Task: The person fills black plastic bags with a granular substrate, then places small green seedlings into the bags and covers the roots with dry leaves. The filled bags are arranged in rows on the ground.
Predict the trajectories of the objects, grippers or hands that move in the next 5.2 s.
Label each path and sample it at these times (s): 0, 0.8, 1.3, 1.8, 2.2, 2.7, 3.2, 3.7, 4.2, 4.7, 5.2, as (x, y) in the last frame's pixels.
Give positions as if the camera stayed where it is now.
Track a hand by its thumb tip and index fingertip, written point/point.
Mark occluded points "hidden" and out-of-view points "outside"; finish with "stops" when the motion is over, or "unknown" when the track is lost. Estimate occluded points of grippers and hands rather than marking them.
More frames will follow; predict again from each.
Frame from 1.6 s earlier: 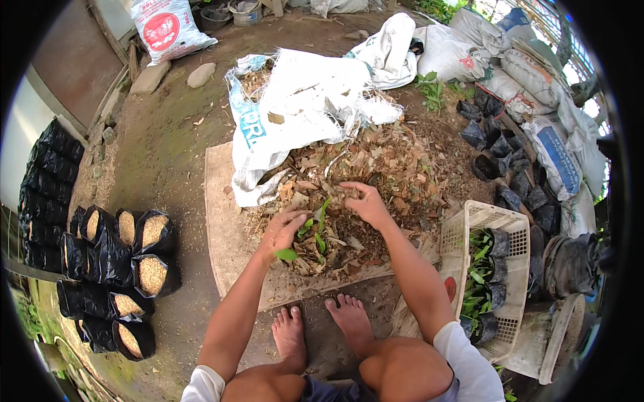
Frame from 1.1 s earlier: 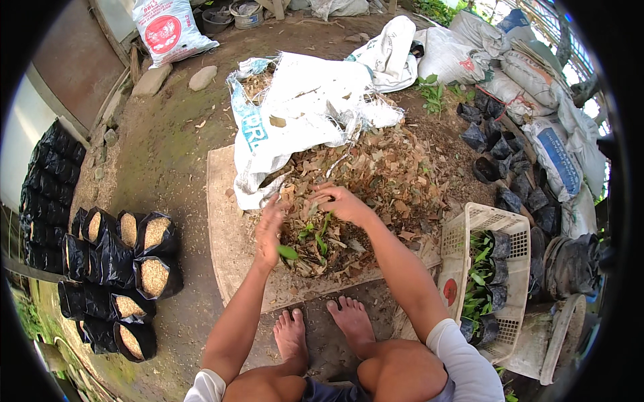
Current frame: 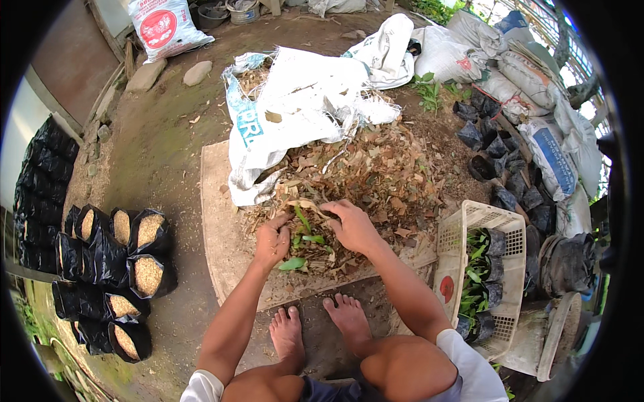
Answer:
pale dry leaf: hidden hidden (355, 184) (319, 211) (317, 211) (305, 255) stops
left hand: (283, 225)/(288, 214) (289, 221)/(298, 217) (293, 223)/(296, 214) (297, 217)/(300, 217) (291, 221)/(292, 224) (297, 227)/(298, 219) (290, 204)/(299, 210) (297, 226)/(298, 214) (299, 226)/(298, 217) (303, 226)/(306, 218) (311, 240)/(309, 234)
right hand: (327, 223)/(323, 207) (349, 242)/(352, 218) (338, 198)/(333, 187) (319, 219)/(314, 208) (310, 219)/(312, 202) (343, 243)/(344, 214) (336, 203)/(331, 191) (329, 214)/(324, 206) (319, 215)/(322, 204) (348, 239)/(343, 221) (309, 223)/(304, 219)

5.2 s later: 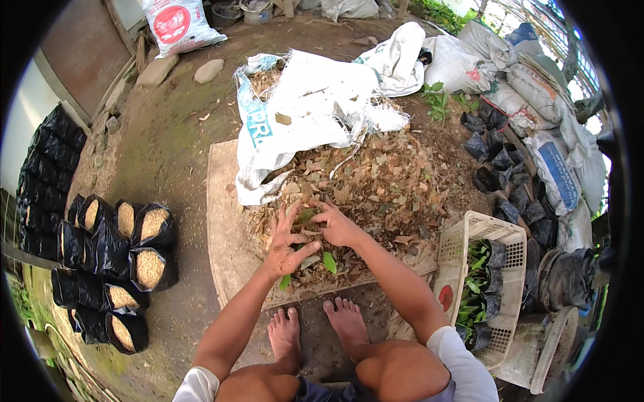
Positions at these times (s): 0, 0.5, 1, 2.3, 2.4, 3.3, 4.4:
black bag with green seedling: (315, 253) (312, 251) (312, 251) (308, 254) (308, 254) (310, 258) (300, 250)
left hand: (314, 243)/(312, 237) (286, 232)/(293, 224) (297, 236)/(304, 226) (277, 245)/(280, 230) (282, 255)/(284, 236) (284, 245)/(284, 227) (272, 253)/(266, 235)
right hand: (313, 226)/(308, 221) (320, 214)/(326, 209) (316, 224)/(312, 218) (335, 201)/(337, 187) (344, 229)/(348, 208) (327, 263)/(333, 253) (321, 247)/(324, 236)

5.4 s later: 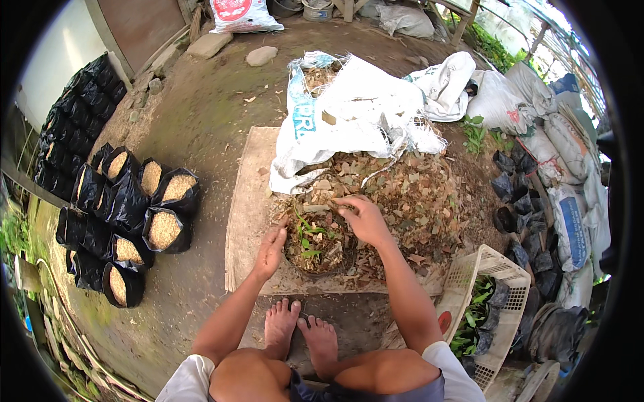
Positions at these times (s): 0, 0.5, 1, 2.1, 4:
black bag with green seedling: (318, 242) (320, 244) (318, 245) (124, 350) outside
left hand: (287, 231)/(286, 217) (299, 230)/(302, 215) (294, 238)/(291, 255) (132, 365)/(142, 375) (122, 378)/(130, 379)
right hand: (339, 214)/(341, 210) (355, 233)/(366, 218) (339, 259)/(339, 235) (374, 239)/(373, 221) (392, 185)/(393, 173)

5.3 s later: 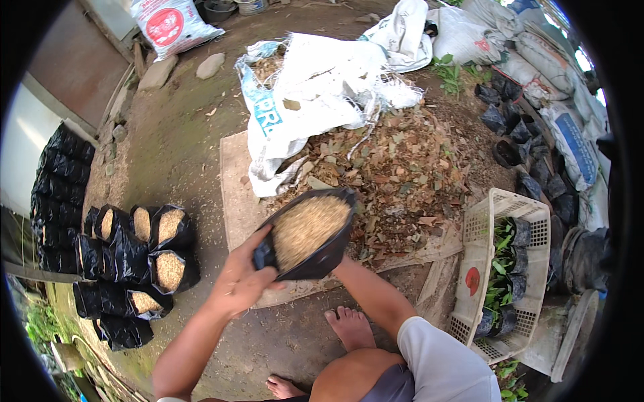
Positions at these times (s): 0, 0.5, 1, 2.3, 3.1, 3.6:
black bag of granular substrate: (308, 233) (299, 202) (339, 238) (401, 194) (340, 231) (340, 231)
beige mat: (243, 221) (243, 221) (243, 221) (276, 242) (287, 241) (284, 241)
left hand: (273, 274)/(271, 229) (279, 243)/(264, 204) (315, 270)/(305, 240) (249, 250)/(245, 248) (242, 226)/(243, 221) (246, 220)/(249, 218)
right hand: (294, 224)/(286, 224) (355, 217)/(357, 196) (384, 226)/(393, 204) (438, 205)/(425, 192) (398, 277)/(419, 267) (289, 313)/(291, 274)

